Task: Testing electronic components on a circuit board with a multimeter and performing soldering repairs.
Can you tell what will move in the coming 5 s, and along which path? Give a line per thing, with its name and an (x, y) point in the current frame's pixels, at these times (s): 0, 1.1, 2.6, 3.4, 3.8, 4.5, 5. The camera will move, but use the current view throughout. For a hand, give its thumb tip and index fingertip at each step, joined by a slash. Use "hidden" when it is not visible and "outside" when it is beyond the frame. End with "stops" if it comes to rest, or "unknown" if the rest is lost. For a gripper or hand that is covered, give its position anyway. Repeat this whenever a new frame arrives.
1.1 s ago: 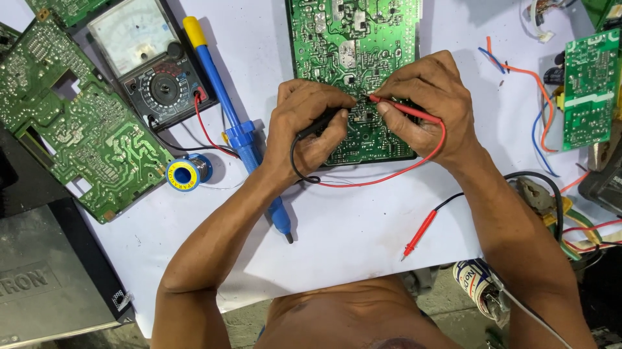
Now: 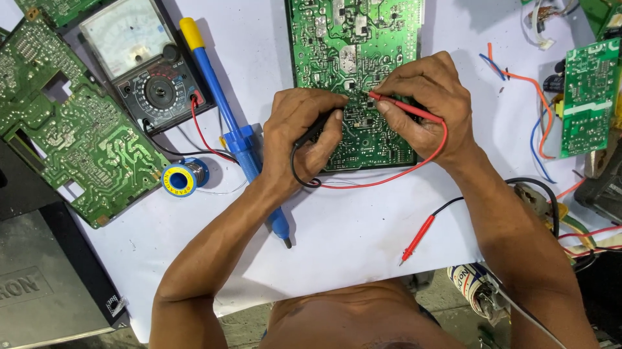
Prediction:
red multimeter probe: (404, 107) (393, 104) (405, 98) (411, 97) (414, 98) (418, 103) (422, 104)
black multimeter probe: (317, 125) (321, 122) (330, 100) (332, 102) stops
left hand: (338, 114)/(347, 106) (342, 109)/(349, 100) (356, 89)/(363, 76) (359, 88)/(369, 74) (360, 87)/(368, 72) (362, 92)/(371, 80) (360, 96)/(369, 87)
right hand: (375, 101)/(376, 88) (368, 96)/(373, 82) (387, 84)/(390, 69) (391, 82)/(396, 68) (394, 83)/(396, 71) (398, 87)/(399, 77) (398, 89)/(400, 80)

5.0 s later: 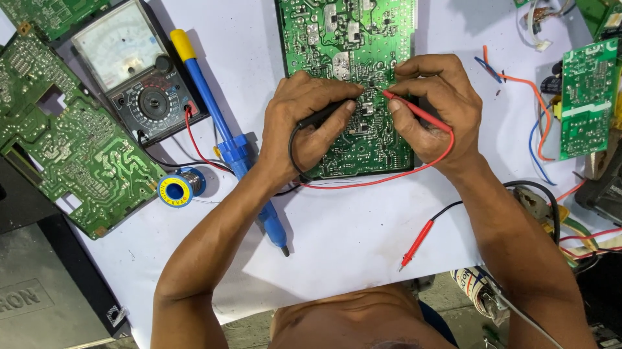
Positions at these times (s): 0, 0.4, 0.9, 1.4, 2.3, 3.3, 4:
red multimeter probe: (416, 110) (414, 111) (416, 114) (411, 122) (422, 124) (429, 122) (431, 122)
black multimeter probe: (324, 113) (325, 115) (322, 114) (315, 117) (326, 126) (329, 126) (332, 133)
left hand: (353, 104)/(362, 94) (356, 106)/(364, 94) (353, 107)/(361, 97) (343, 113)/(356, 108) (358, 121)/(368, 112) (363, 123)/(371, 113) (366, 126)/(376, 115)
right hand: (392, 96)/(393, 86) (392, 97)/(393, 87) (392, 101)/(391, 92) (386, 113)/(384, 105) (398, 112)/(394, 110) (405, 114)/(401, 110) (406, 110)/(402, 109)

